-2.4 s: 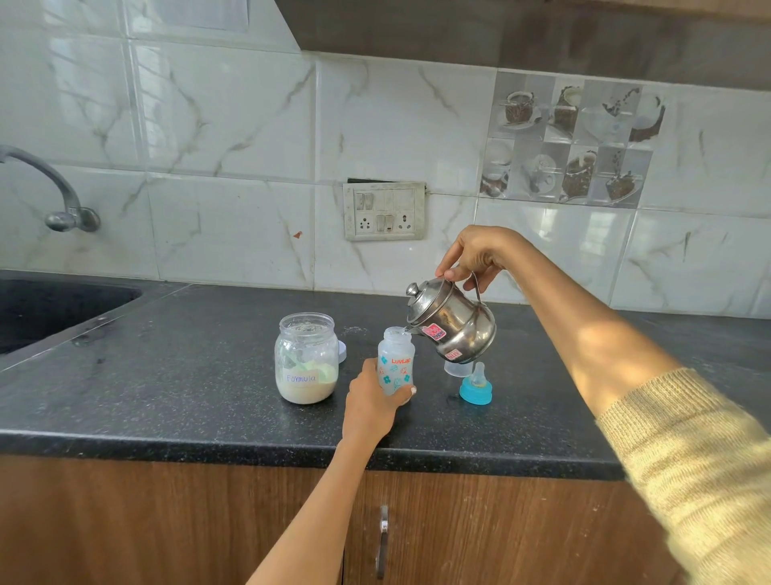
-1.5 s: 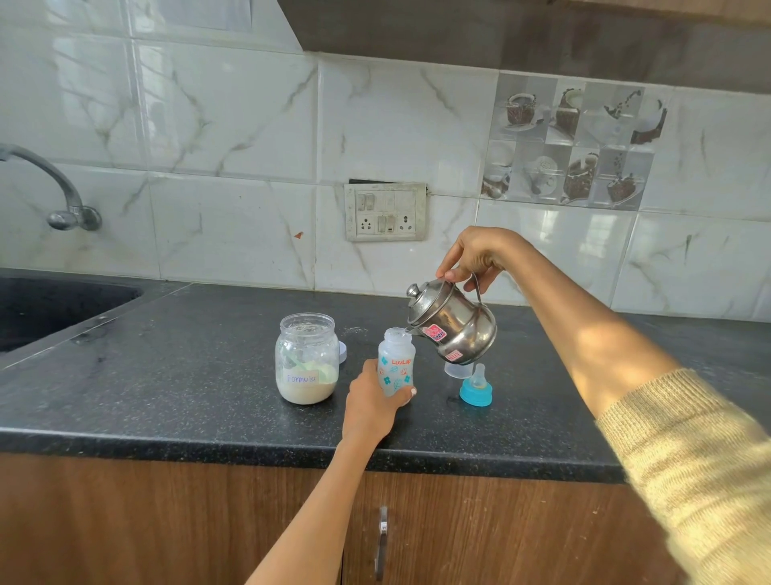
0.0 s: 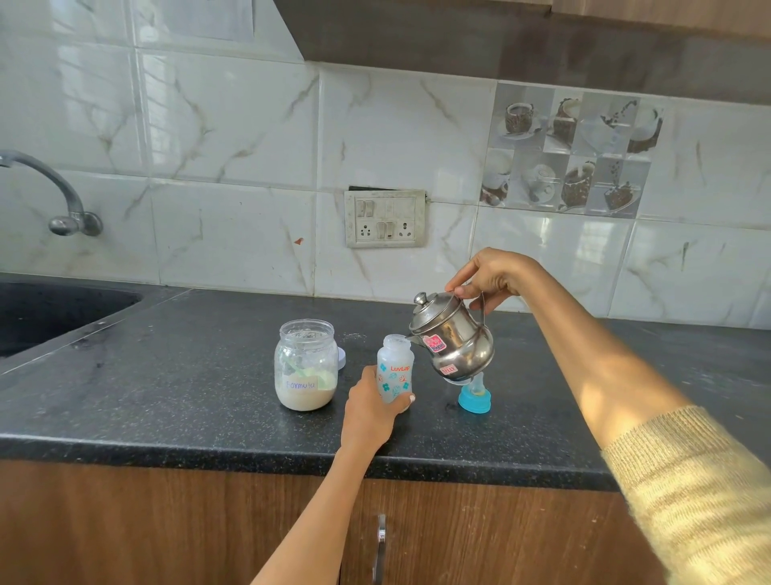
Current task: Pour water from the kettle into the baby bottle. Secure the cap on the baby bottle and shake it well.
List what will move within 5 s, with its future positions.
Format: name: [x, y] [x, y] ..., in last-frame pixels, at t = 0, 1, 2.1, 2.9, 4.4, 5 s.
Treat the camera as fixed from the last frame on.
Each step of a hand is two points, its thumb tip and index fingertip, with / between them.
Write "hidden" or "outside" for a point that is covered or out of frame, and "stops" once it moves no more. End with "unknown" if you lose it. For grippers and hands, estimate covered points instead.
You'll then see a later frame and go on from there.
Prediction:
small steel kettle: [452, 339] [434, 312] [407, 329] stops
blue screw ring with teat: [475, 397] [475, 397] [475, 397] [475, 397] [397, 340] [397, 341]
right hand: [456, 299]/[446, 294] [459, 291]/[457, 288] [427, 318]/[427, 314] [458, 382]/[481, 358] [391, 326]/[400, 315] [385, 345]/[389, 320]

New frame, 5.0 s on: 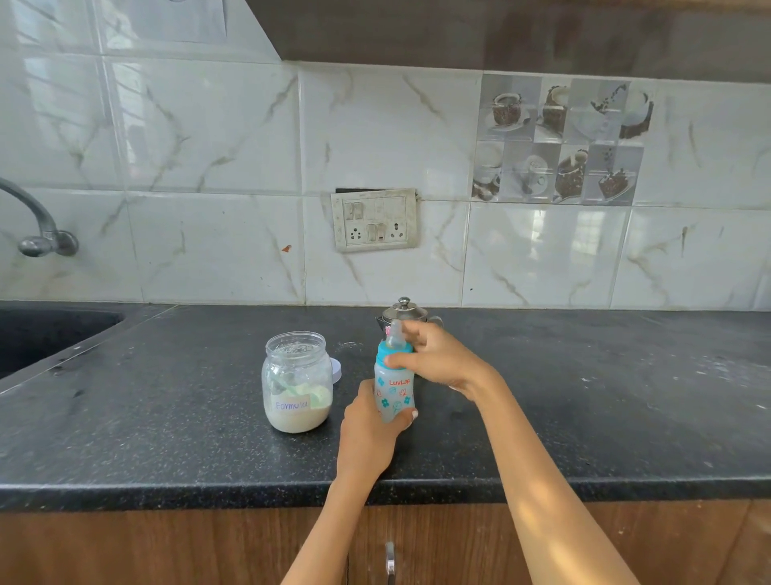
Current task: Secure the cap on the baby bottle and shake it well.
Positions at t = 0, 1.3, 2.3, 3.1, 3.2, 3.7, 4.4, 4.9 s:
printed baby bottle: [394, 388] [393, 390] [394, 389] [395, 388] [395, 389] [394, 388] [396, 384] [427, 307]
blue screw ring with teat: [395, 350] [395, 352] [394, 352] [395, 353] [395, 352] [394, 352] [399, 342] [450, 267]
clear dome cap: hidden hidden [403, 306] [396, 339] [396, 339] [397, 341] [402, 330] [459, 255]
left hand: [410, 406]/[380, 381] [412, 407]/[380, 381] [412, 408]/[381, 381] [411, 406]/[380, 379] [411, 406]/[380, 380] [411, 409]/[380, 382] [421, 427]/[374, 391] [424, 429]/[367, 387]
right hand: [381, 355]/[385, 328] [381, 346]/[402, 327] [391, 307]/[395, 271] [388, 346]/[384, 313] [387, 346]/[383, 313] [384, 350]/[382, 313] [375, 386]/[396, 305] [407, 310]/[456, 237]

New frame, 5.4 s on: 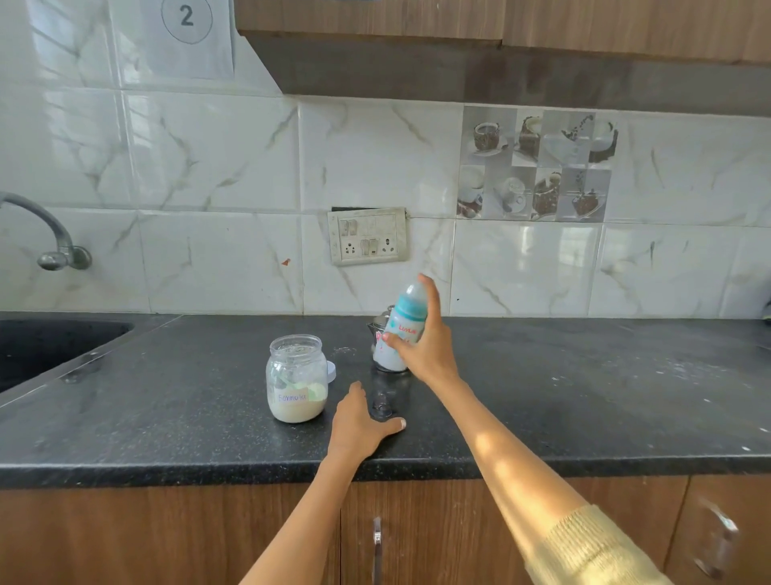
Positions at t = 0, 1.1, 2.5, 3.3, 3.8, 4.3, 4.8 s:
printed baby bottle: [399, 340] [391, 354] [386, 370] [382, 380] [388, 352] [394, 321] [384, 345]
blue screw ring with teat: [413, 305] [404, 320] [394, 334] [385, 347] [381, 317] [410, 289] [384, 308]
clear dome cap: [417, 297] [408, 312] [396, 324] [386, 335] [380, 306] [415, 279] [385, 296]
left hand: [407, 419]/[362, 383] [405, 418]/[362, 381] [405, 416]/[371, 387] [384, 407]/[373, 391] stops
right hand: [381, 342]/[414, 279] [377, 352]/[403, 290] [375, 364]/[389, 305] [360, 390]/[393, 316] [370, 353]/[386, 281] [378, 323]/[413, 265] [367, 338]/[388, 276]

